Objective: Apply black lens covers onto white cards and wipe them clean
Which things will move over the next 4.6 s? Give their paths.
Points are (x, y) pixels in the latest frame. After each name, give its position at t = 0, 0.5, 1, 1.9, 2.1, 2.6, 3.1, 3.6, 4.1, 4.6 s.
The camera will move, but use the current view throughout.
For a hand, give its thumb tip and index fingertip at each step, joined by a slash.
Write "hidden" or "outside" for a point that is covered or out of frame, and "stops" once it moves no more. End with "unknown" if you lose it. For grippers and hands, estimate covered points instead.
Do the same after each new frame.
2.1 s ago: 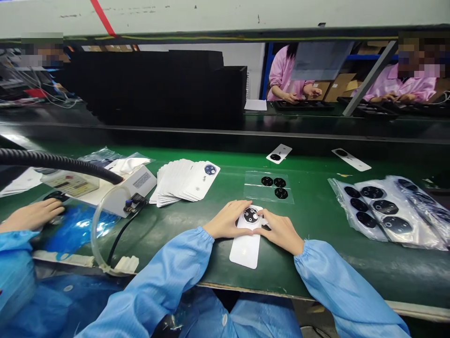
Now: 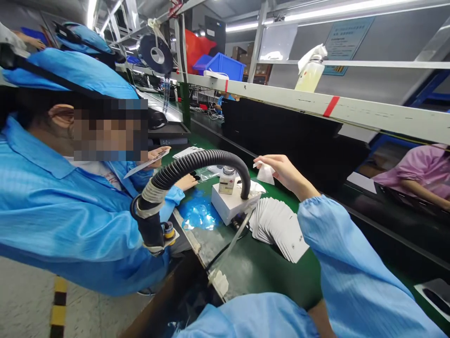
white wiping cloth: (265, 173) (241, 157) (277, 183) (383, 314) (408, 335) (379, 270) (249, 159) (247, 158) (244, 157) (240, 156)
right hand: (259, 162)/(255, 163) (233, 169)/(237, 163) (276, 171)/(271, 170) (424, 329)/(388, 280) outside/(413, 315) (371, 270)/(366, 255) (250, 162)/(242, 158) (235, 169)/(232, 168) (234, 170)/(233, 171) (241, 162)/(236, 158)

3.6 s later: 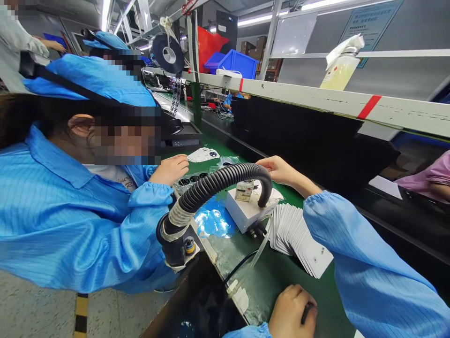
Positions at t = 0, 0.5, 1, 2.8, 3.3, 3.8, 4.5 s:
white wiping cloth: (268, 165) (265, 165) (262, 164) hidden hidden hidden outside
left hand: (313, 314)/(319, 311) (313, 317)/(318, 311) (312, 311)/(319, 308) outside outside outside outside/(363, 318)
right hand: (256, 177)/(251, 175) (254, 178)/(253, 178) (263, 171)/(256, 165) unknown

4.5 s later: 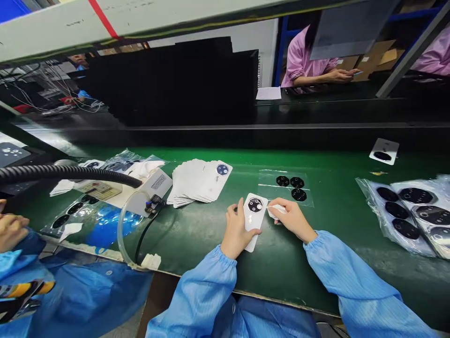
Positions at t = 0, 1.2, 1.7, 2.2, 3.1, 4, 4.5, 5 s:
white phone back card: (253, 222) (70, 318) (78, 305) outside (259, 172) (253, 175) (252, 172) (254, 177)
white wiping cloth: (276, 211) hidden hidden (276, 208) (286, 159) (274, 171) stops
left hand: (259, 231)/(242, 200) (45, 319)/(52, 311) (50, 309)/(54, 300) outside (254, 154)/(240, 142) (243, 172)/(236, 146) (245, 169)/(237, 141) (243, 176)/(236, 148)

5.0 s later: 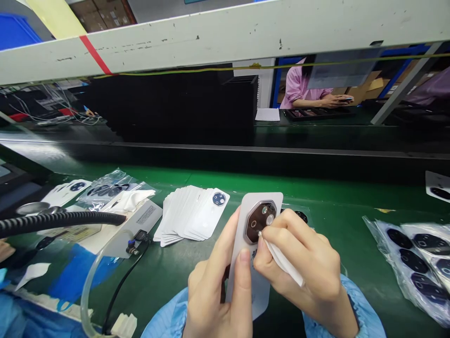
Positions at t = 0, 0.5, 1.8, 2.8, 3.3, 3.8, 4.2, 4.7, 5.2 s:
white phone back card: (256, 256) (255, 255) (266, 271) (264, 270) (265, 272) (260, 274) (261, 279) (264, 278) (268, 280)
white wiping cloth: (283, 261) (285, 258) (299, 268) (293, 265) (295, 267) (328, 271) (338, 278) (303, 281) (299, 272)
left hand: (242, 254)/(235, 219) (243, 253)/(230, 220) (249, 249)/(238, 212) (247, 259)/(248, 218) (246, 261)/(250, 219) (240, 252)/(228, 217) (238, 247)/(225, 213) (246, 262)/(239, 223) (246, 266)/(247, 228)
right hand: (267, 239)/(261, 247) (271, 237)/(265, 245) (275, 246)/(271, 243) (271, 243)/(266, 242) (272, 242)/(268, 243) (289, 252)/(295, 253) (309, 255)/(313, 265) (280, 252)/(275, 251) (277, 247)/(273, 249)

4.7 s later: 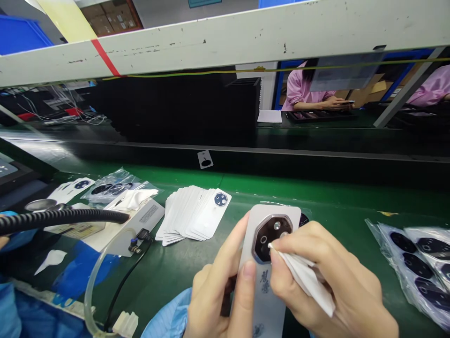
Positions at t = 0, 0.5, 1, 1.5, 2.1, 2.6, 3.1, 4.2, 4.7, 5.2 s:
white phone back card: (267, 276) (269, 277) (270, 279) (270, 281) (270, 280) (271, 278) (273, 281) hidden (265, 278) (273, 294)
white wiping cloth: (306, 279) (302, 271) (348, 282) (308, 286) (310, 277) (346, 289) (361, 297) (367, 302) (358, 222) hidden
left hand: (250, 261)/(242, 222) (249, 264)/(251, 227) (251, 251)/(239, 214) (255, 264)/(247, 223) (252, 265)/(250, 227) (257, 254)/(242, 217) (256, 252)/(241, 216) unknown
right hand: (283, 251)/(279, 250) (280, 246)/(276, 247) (304, 253)/(312, 260) (283, 255)/(276, 257) (282, 250)/(281, 252) (301, 259)/(310, 264) (323, 258)/(324, 271) (333, 264)/(333, 277) (355, 212)/(358, 213) (293, 237)/(296, 216)

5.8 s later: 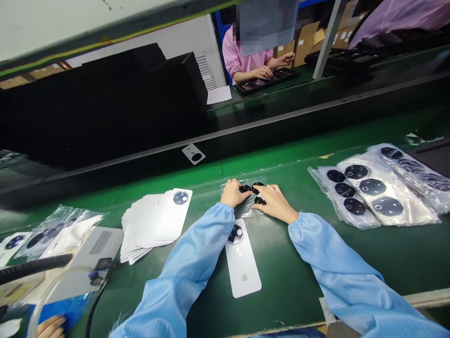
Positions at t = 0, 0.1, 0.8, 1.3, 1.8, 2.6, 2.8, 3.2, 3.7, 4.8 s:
black lens cover: (245, 189) (245, 189) (227, 187) (214, 213) (229, 230) stops
left hand: (248, 188)/(241, 186) (248, 187)/(241, 186) (226, 185)/(227, 178) (214, 220)/(213, 203) (234, 241)/(233, 221) stops
right hand: (251, 206)/(252, 188) (251, 206)/(253, 188) (251, 205)/(252, 188) (247, 228)/(245, 206) (243, 248)/(240, 219) stops

